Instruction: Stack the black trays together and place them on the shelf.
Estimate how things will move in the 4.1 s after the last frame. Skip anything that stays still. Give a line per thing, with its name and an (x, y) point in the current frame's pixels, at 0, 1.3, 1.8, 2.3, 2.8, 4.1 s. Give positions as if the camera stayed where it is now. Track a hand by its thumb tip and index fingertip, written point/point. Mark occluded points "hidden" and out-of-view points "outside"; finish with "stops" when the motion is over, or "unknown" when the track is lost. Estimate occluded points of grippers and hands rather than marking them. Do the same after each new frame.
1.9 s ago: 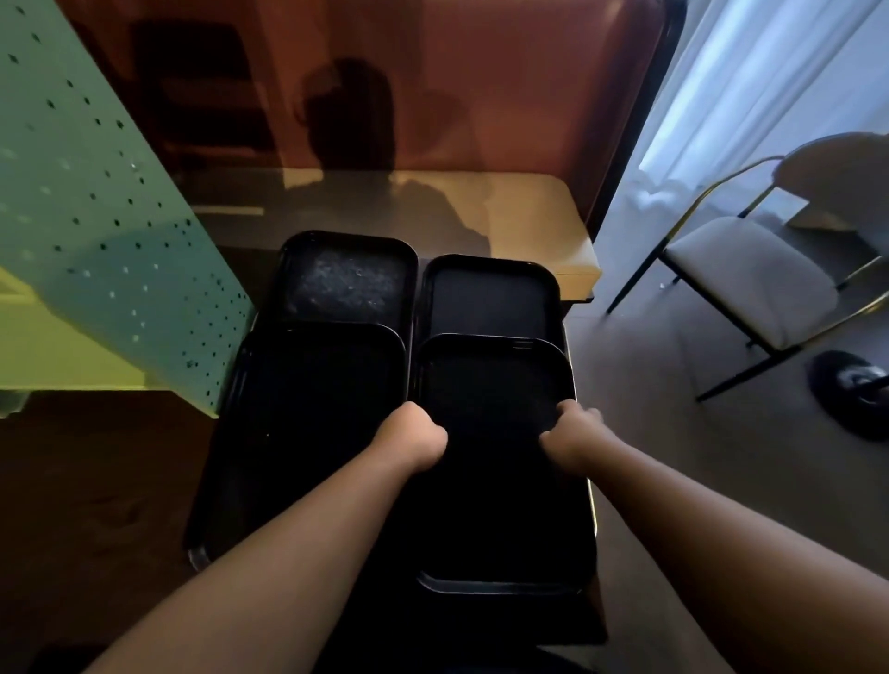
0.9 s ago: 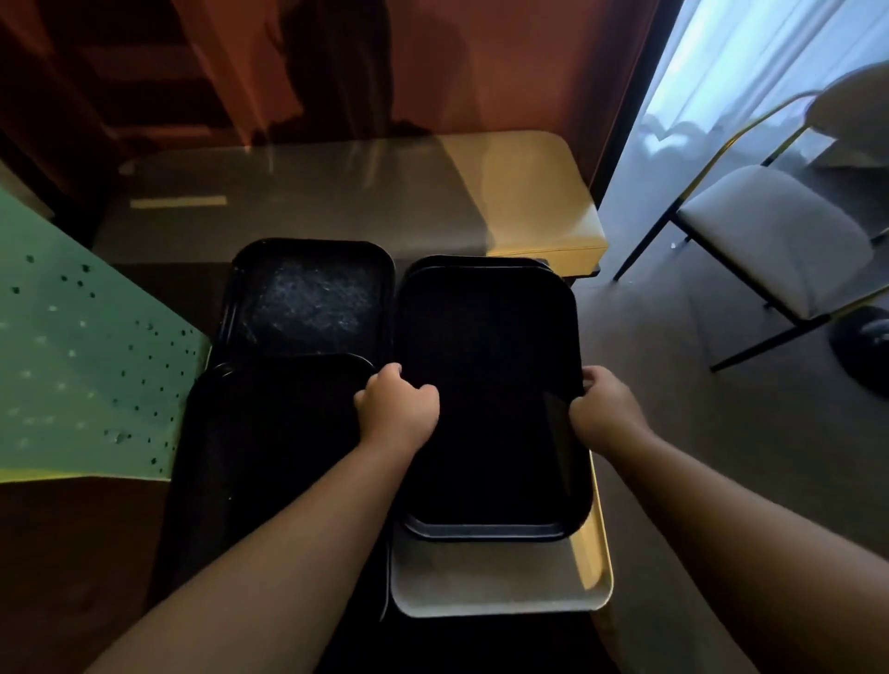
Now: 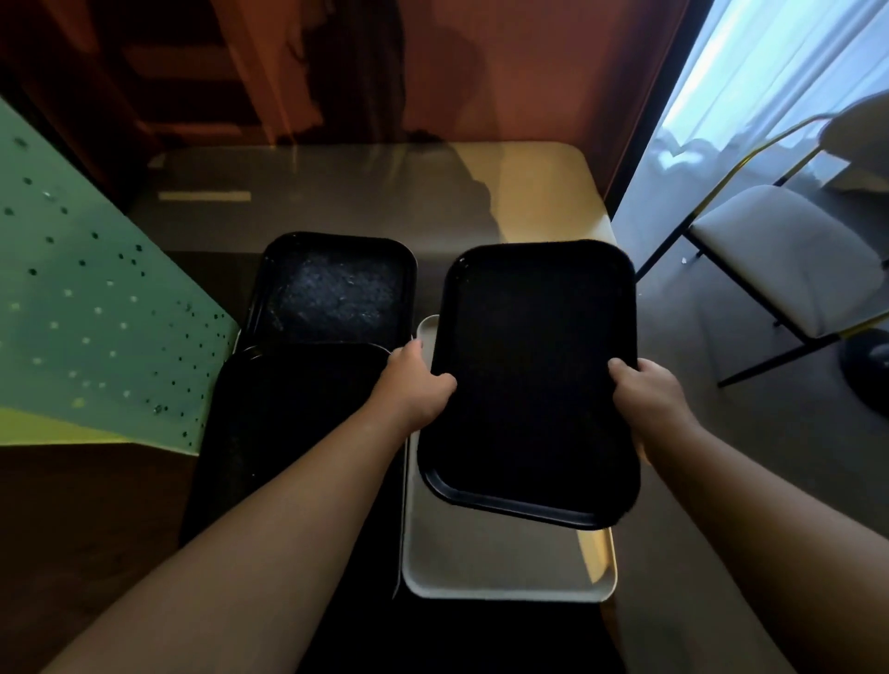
black plastic tray: (535, 379) (283, 484) (318, 464) (337, 355) (329, 339) (308, 336)
left hand: (454, 376)/(426, 343) (189, 509)/(187, 468) (224, 468)/(224, 456) (274, 359)/(243, 358) (275, 344)/(245, 338) (222, 456)/(259, 369)
right hand: (611, 361)/(599, 365) (380, 493)/(391, 471) (414, 462)/(407, 453) (422, 368)/(420, 358) (403, 353)/(402, 343) (423, 322)/(420, 332)

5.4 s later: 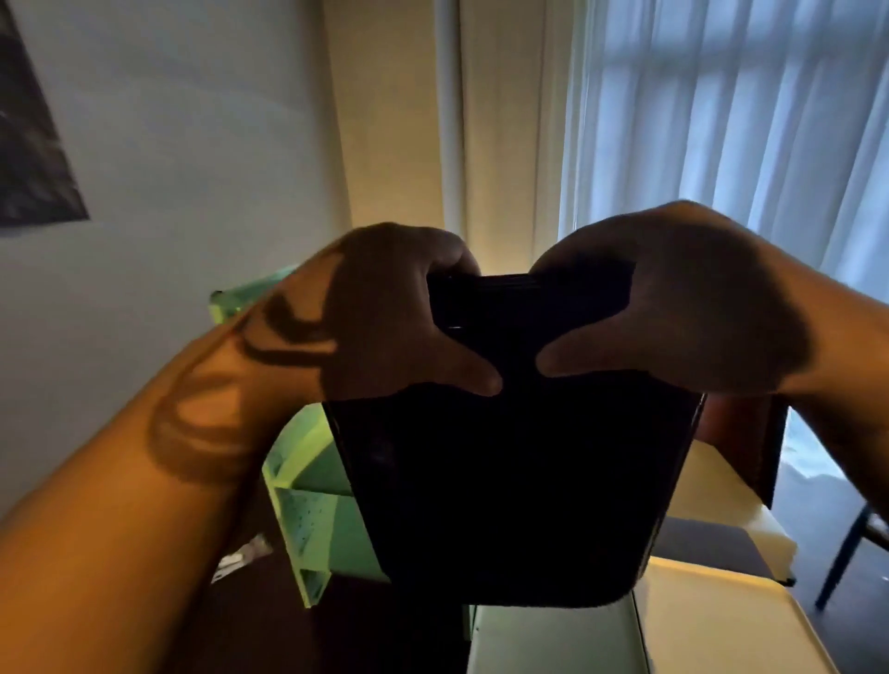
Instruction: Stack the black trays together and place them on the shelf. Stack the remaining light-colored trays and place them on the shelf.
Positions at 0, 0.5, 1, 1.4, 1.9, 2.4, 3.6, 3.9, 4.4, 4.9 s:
black plastic tray: (511, 445) (257, 345) (322, 383) (354, 437) (379, 433) (390, 459) stops
beige tray: (722, 625) (722, 625) (722, 625) (722, 625) (722, 625) (722, 625) outside (756, 663) (582, 648) (559, 655)
left hand: (508, 387)/(482, 292) (219, 323)/(217, 231) (275, 419)/(271, 363) (335, 496)/(338, 475) (372, 478)/(374, 468) (521, 569)/(530, 555) outside outside outside outside
right hand: (543, 359)/(518, 296) (223, 310)/(212, 228) (272, 428)/(287, 373) (357, 509)/(370, 498) (390, 510)/(397, 487) (564, 514)/(552, 499) outside outside outside outside

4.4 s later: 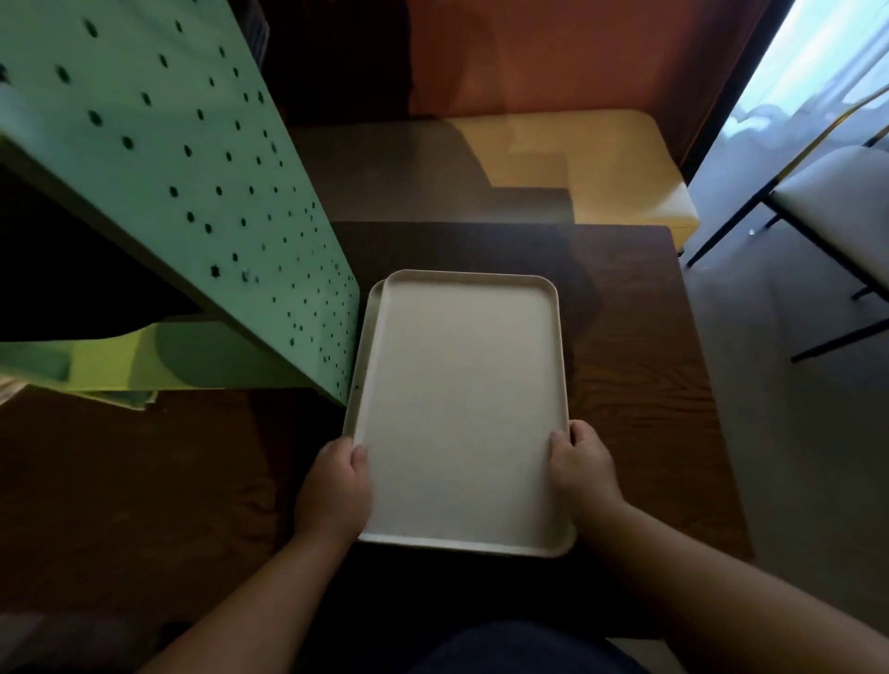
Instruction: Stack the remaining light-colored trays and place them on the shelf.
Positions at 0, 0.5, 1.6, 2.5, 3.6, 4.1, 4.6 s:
beige tray: (465, 407) (444, 408) (478, 344) hidden hidden (90, 380) (130, 356)
left hand: (359, 445)/(360, 471) (342, 452)/(345, 461) (343, 367)/(358, 373) unknown
right hand: (558, 428)/(545, 433) (535, 441)/(535, 429) (568, 422)/(537, 319) outside unknown

